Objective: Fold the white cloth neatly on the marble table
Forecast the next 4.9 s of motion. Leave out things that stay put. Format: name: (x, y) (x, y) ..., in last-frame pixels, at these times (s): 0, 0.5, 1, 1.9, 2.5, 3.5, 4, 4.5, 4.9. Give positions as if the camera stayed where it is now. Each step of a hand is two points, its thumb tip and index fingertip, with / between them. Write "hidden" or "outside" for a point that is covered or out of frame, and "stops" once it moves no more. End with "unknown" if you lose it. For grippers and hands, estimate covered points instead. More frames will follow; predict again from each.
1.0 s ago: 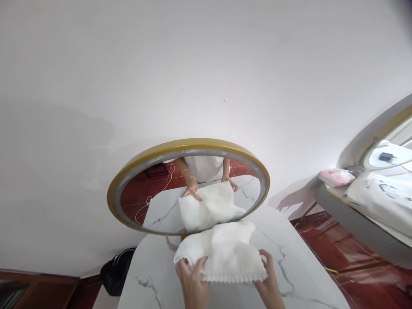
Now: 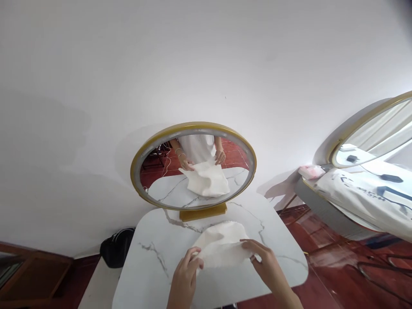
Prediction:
white cloth: (221, 244) (217, 247) (221, 244) (238, 242) (240, 227) (262, 247) (250, 239) (248, 230) (251, 232)
left hand: (192, 265)/(203, 270) (191, 270)/(195, 269) (188, 272)/(189, 278) (180, 243)/(177, 246) (190, 230)/(185, 234) (230, 227)/(231, 217) (234, 217)/(229, 205) (240, 214)/(239, 204) (247, 243)/(246, 226)
right hand: (254, 258)/(240, 249) (239, 241)/(240, 241) (246, 226)/(245, 227) (287, 216)/(281, 213) (290, 204)/(287, 204) (277, 211)/(276, 203) (244, 216)/(241, 206) (242, 205)/(241, 196) (253, 226)/(253, 212)

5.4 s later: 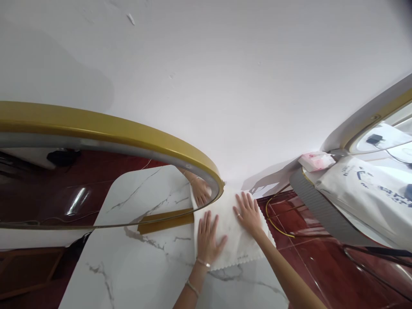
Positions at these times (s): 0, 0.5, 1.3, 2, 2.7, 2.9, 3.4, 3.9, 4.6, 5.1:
white cloth: (229, 230) (229, 236) (228, 265) (230, 253) (216, 266) (191, 275) (177, 275) (137, 291) (116, 296) (131, 258)
left hand: (224, 234)/(219, 215) (223, 252)/(218, 232) (223, 293)/(216, 268) (224, 276)/(217, 253) (198, 230)/(190, 216) (177, 237)/(168, 223) (212, 233)/(209, 216) (182, 244)/(177, 225) (137, 251)/(138, 235) (129, 221)/(131, 213)
right hand: (236, 208)/(237, 195) (242, 228)/(243, 212) (246, 275)/(247, 253) (246, 263)/(248, 244) (230, 290)/(225, 268) (207, 300)/(202, 275) (199, 301)/(194, 277) outside/(155, 293) (134, 261)/(135, 243) (139, 223)/(146, 214)

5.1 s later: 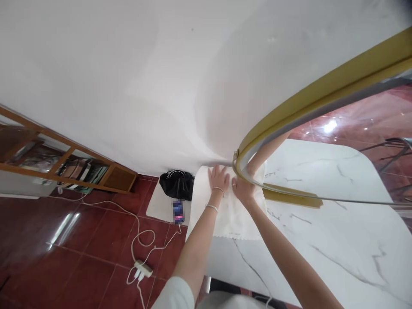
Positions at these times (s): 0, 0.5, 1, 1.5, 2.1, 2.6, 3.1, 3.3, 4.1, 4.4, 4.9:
white cloth: (227, 206) (227, 219) (219, 206) (222, 240) (291, 258) (229, 231) (234, 219) (244, 219) hidden outside hidden
left hand: (226, 175)/(225, 168) (221, 200)/(215, 187) (210, 196)/(205, 183) (207, 247)/(202, 232) (274, 253)/(275, 233) (216, 232)/(214, 217) (209, 203)/(203, 202) (222, 206)/(224, 209) unknown
right hand: (235, 179)/(238, 174) (238, 203)/(241, 190) (227, 192)/(222, 184) (215, 266)/(215, 236) (277, 265)/(288, 250) (223, 248)/(224, 226) (237, 247)/(235, 233) (237, 247)/(238, 234) unknown

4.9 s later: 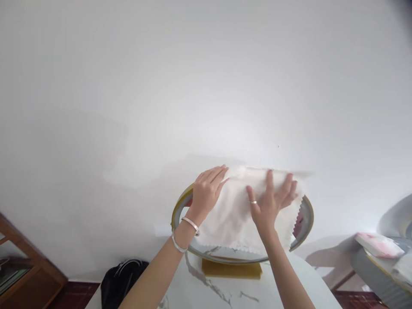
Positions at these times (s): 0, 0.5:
left hand: (224, 181)/(228, 170) (218, 184)/(218, 172)
right hand: (247, 188)/(267, 172) (233, 191)/(248, 176)

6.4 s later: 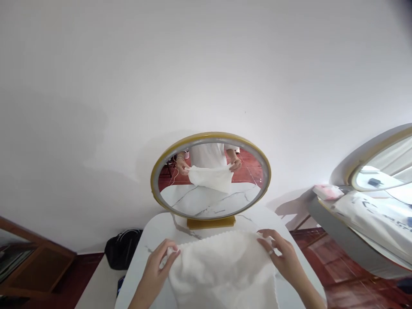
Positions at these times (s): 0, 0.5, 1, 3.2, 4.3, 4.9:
white cloth: (222, 268) (277, 248) (299, 266) (259, 248) (268, 244) (259, 270)
left hand: (179, 251)/(177, 256) (225, 240)/(221, 244) (245, 274)/(241, 282) unknown
right hand: (263, 243)/(259, 240) (323, 228)/(312, 232) (364, 264)/(359, 265) (268, 249)/(267, 232) (277, 247)/(278, 231) (271, 278)/(271, 255)

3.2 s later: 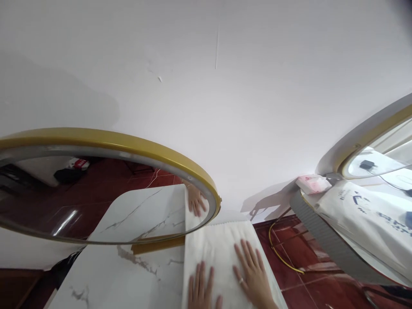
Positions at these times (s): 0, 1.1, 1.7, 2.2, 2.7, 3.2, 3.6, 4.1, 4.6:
white cloth: (223, 268) (233, 262) (216, 304) (233, 297) (197, 308) outside outside outside outside
right hand: (235, 266)/(235, 246) (245, 263)/(248, 243) outside/(233, 283) (247, 307)/(249, 281) outside/(212, 291) outside/(201, 295) outside/(173, 308) outside outside

